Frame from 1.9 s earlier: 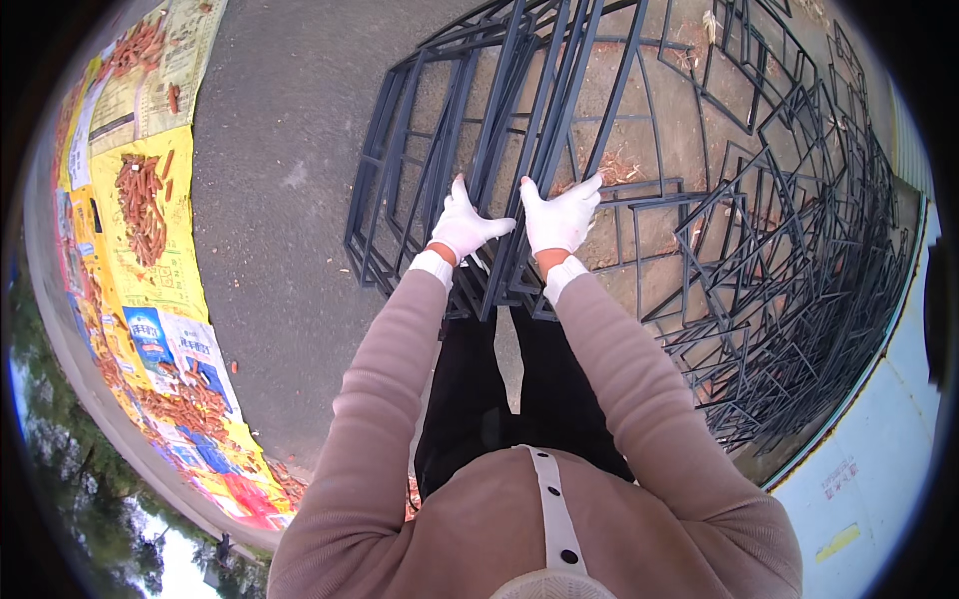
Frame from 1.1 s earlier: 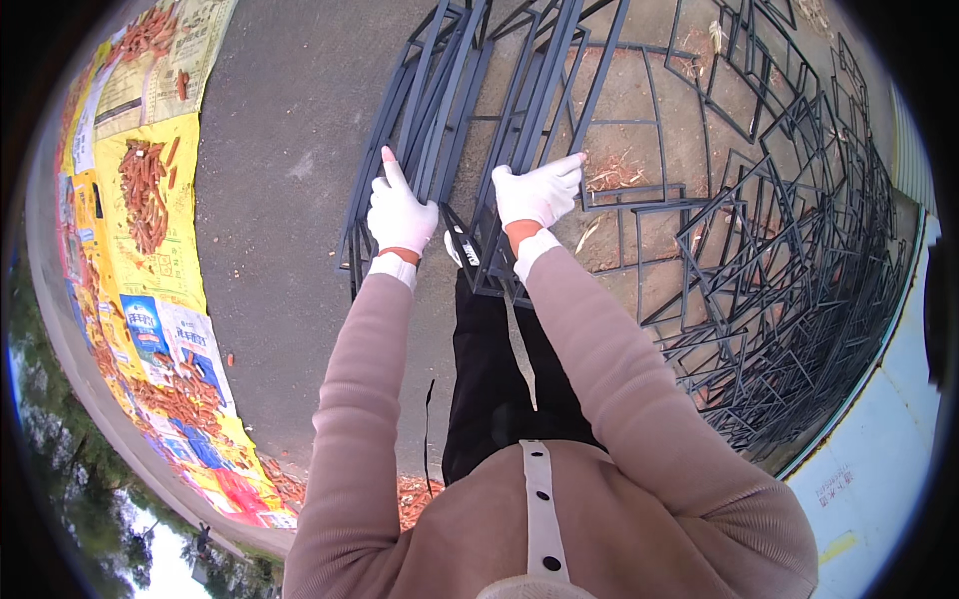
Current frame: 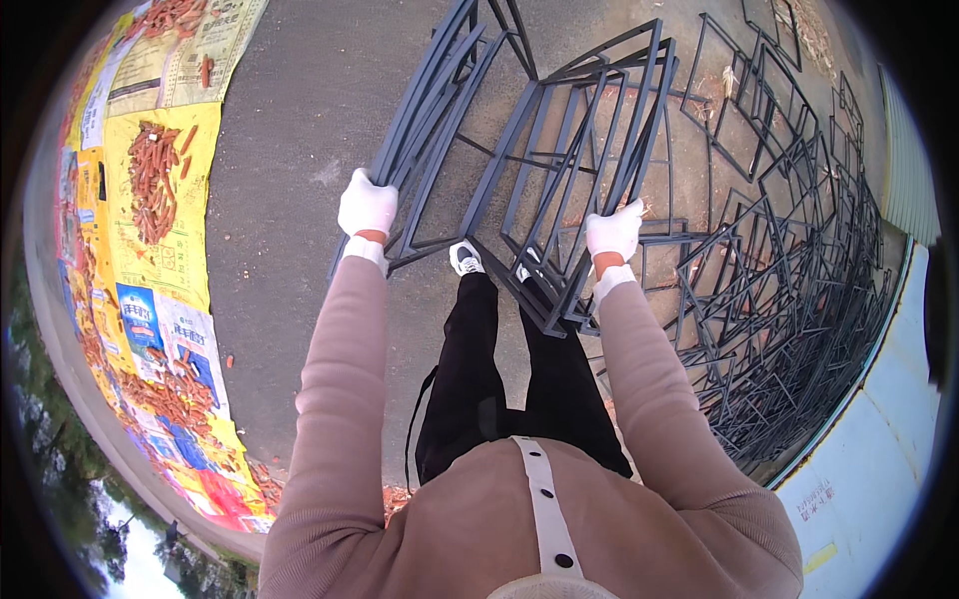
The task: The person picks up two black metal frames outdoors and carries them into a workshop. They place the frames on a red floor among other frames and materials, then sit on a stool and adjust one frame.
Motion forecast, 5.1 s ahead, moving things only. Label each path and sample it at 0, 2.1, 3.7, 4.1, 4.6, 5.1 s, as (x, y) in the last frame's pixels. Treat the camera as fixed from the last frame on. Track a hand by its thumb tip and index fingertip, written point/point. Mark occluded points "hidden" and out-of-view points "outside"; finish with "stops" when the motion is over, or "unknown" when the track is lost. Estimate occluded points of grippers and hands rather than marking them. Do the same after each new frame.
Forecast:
bundle of black metal frames: (427, 150) (353, 246) (439, 506) (467, 516) (495, 532) (534, 555)
bundle of black metal frames: (577, 180) (587, 122) (273, 433) (309, 500) (385, 543) (449, 570)
left hand: (384, 187)/(373, 181) (336, 330)/(335, 329) (472, 514)/(482, 507) (486, 519)/(489, 515) (500, 539)/(501, 536) (533, 563)/(533, 564)
right hand: (600, 215)/(640, 201) (628, 138)/(632, 121) (265, 419)/(253, 409) (286, 497)/(279, 494) (364, 549)/(361, 545) (436, 575)/(432, 573)

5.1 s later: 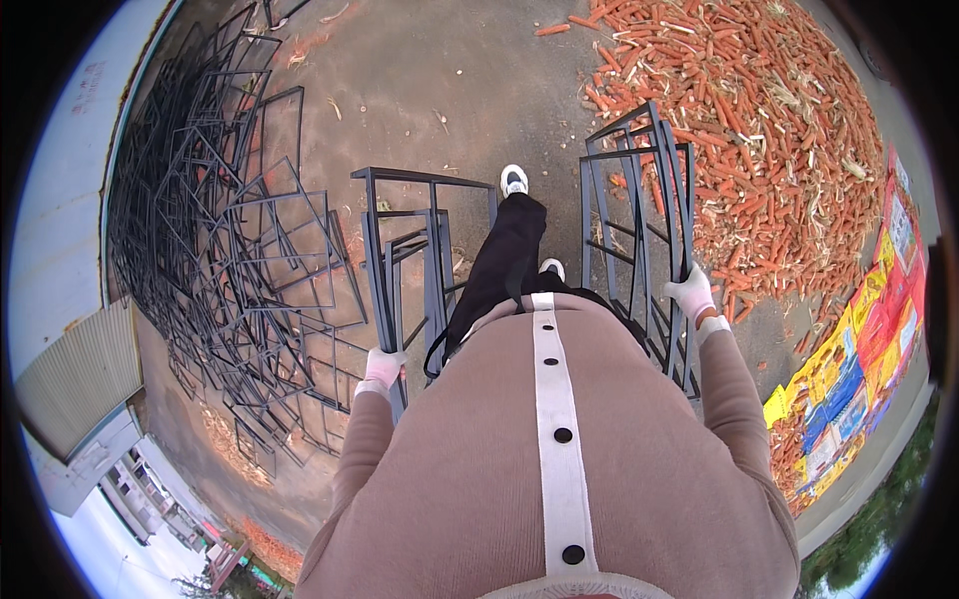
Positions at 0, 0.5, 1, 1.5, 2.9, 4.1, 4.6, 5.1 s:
bundle of black metal frames: (420, 292) (402, 101) outside outside hidden hidden hidden hidden
bundle of black metal frames: (644, 247) (621, 44) outside outside hidden hidden hidden hidden
left hand: (405, 353)/(403, 358) (382, 146)/(378, 153) outside outside unknown
right hand: (665, 284)/(678, 271) (653, 71)/(661, 69) outside outside unknown

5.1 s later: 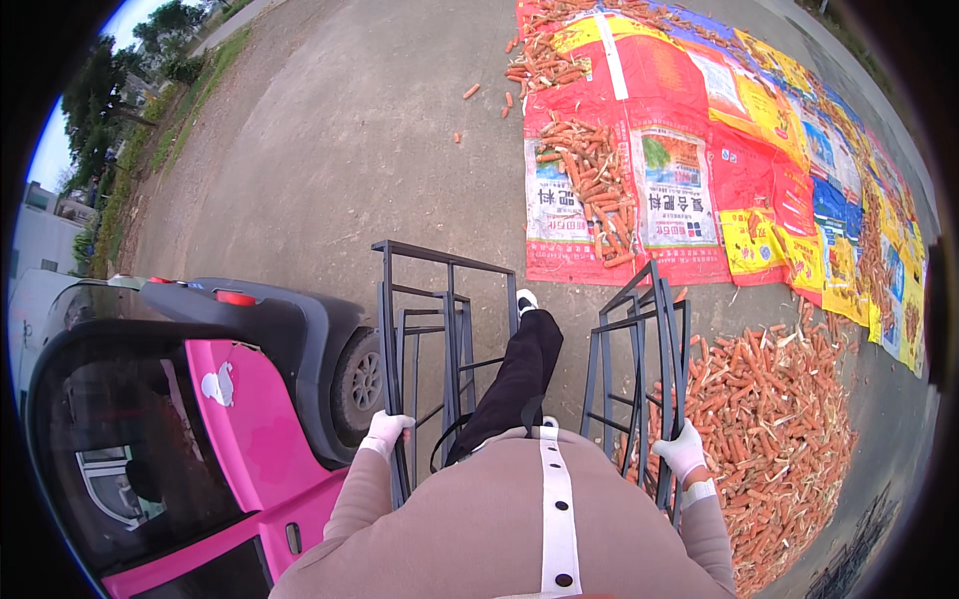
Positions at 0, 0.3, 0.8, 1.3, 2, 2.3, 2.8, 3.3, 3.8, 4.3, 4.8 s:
bundle of black metal frames: (437, 367) (420, 271) (366, 207) (315, 168) (254, 160) (227, 166) (206, 177) (180, 188) (167, 196) (157, 212) (146, 228)
bundle of black metal frames: (641, 389) (625, 248) (506, 99) (401, 64) (299, 73) (265, 85) (233, 103) (203, 127) (186, 144) (168, 163) (153, 191)
left hand: (411, 421)/(408, 423) (404, 319)/(401, 322) (365, 242)/(362, 244) (320, 190)/(318, 191) (259, 165)/(257, 166) (230, 171)/(228, 172) (209, 177)/(208, 178) (181, 186)/(181, 188) (167, 197)/(166, 198) (157, 210)/(157, 211) (147, 220)/(147, 220)
right hand: (656, 443)/(668, 428) (651, 301)/(664, 289) (535, 114)/(545, 109) (421, 64)/(431, 60) (310, 65)/(315, 61) (273, 75)/(278, 72) (239, 93)/(243, 91) (206, 119)/(209, 116) (189, 136)/(192, 132) (170, 154)/(172, 153) (154, 182)/(155, 181)

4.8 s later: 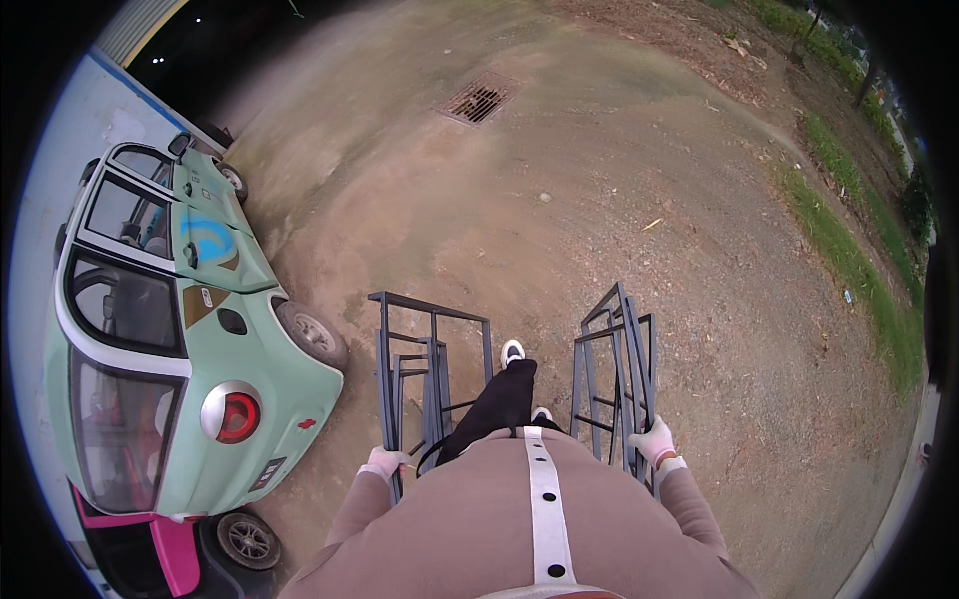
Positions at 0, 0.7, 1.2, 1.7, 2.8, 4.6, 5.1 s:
bundle of black metal frames: (424, 392) (401, 241) (364, 168) (343, 131) (288, 96) (242, 85) (229, 90)
bundle of black metal frames: (617, 389) (562, 173) (486, 98) (434, 63) (347, 41) (275, 49) (262, 55)
left hand: (409, 458)/(403, 460) (392, 281)/(391, 285) (362, 190)/(360, 191) (345, 140)/(344, 142) (289, 97)/(289, 98) (239, 86)/(238, 86) (226, 90)/(226, 90)
right hand: (629, 438)/(645, 426) (587, 183)/(592, 179) (507, 97)/(513, 95) (446, 57)/(452, 56) (354, 34)/(359, 32) (279, 43)/(281, 42) (265, 49)/(267, 47)

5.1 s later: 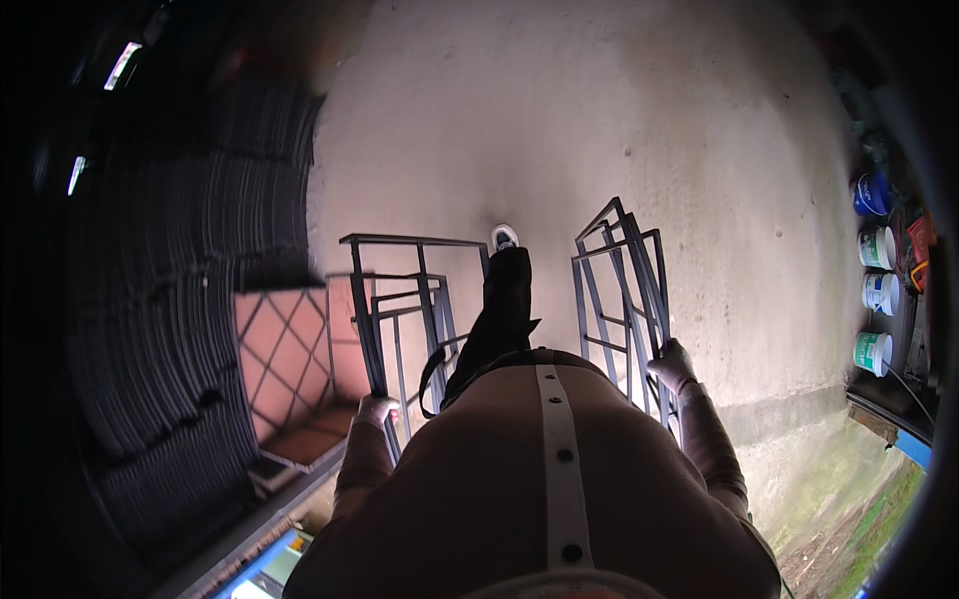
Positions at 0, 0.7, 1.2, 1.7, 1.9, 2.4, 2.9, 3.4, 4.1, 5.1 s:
bundle of black metal frames: (408, 341) (392, 112) (372, 12) outside outside outside outside outside outside outside
bundle of black metal frames: (626, 314) (574, 67) outside outside outside outside outside outside outside outside
left hand: (399, 401)/(398, 405) (382, 153)/(379, 158) (356, 31)/(353, 32) outside outside outside outside outside outside outside
right hand: (649, 363)/(662, 353) (599, 88)/(610, 88) (540, 3)/(552, 2) outside outside outside outside outside outside outside

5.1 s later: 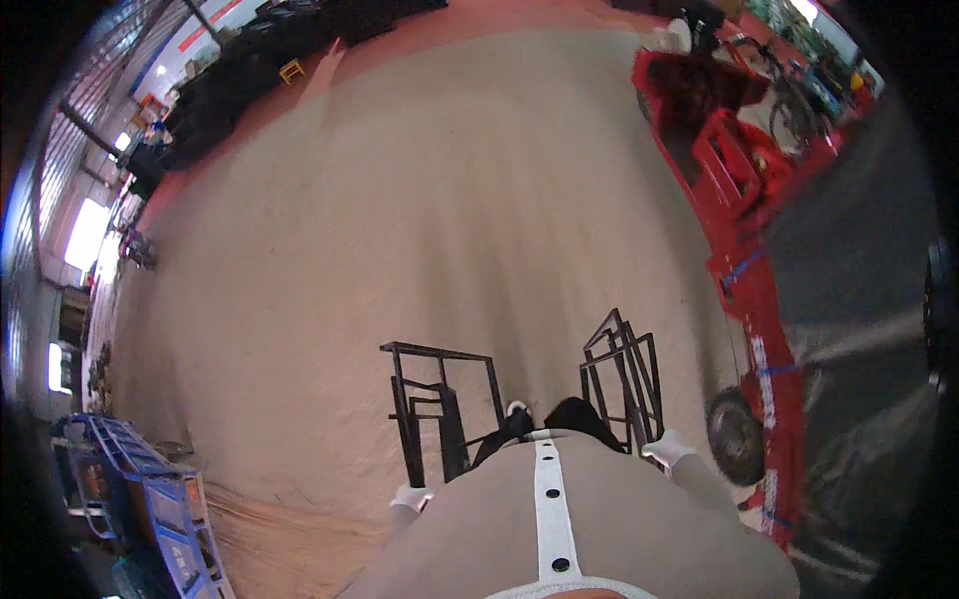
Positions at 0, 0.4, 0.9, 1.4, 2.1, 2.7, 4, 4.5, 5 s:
bundle of black metal frames: (437, 431) (418, 402) (421, 349) (378, 342) (423, 174) (477, 102) (491, 65) (498, 47) (491, 43)
bundle of black metal frames: (622, 397) (605, 354) (612, 314) (590, 327) (602, 173) (613, 114) (598, 74) (597, 55) (580, 38)
left hand: (430, 491)/(426, 492) (413, 472)/(409, 472) (409, 415)/(405, 417) (355, 411)/(353, 409) (388, 214)/(385, 220) (465, 113)/(459, 117) (482, 68)/(475, 71) (488, 48)/(484, 51) (477, 43)/(475, 47)
right hand: (645, 451)/(652, 442) (634, 414)/(639, 407) (639, 372)/(648, 363) (621, 394)/(629, 383) (634, 206)/(639, 206) (635, 123)/(638, 127) (612, 77)/(617, 82) (607, 55)/(612, 61) (590, 36)/(596, 39)

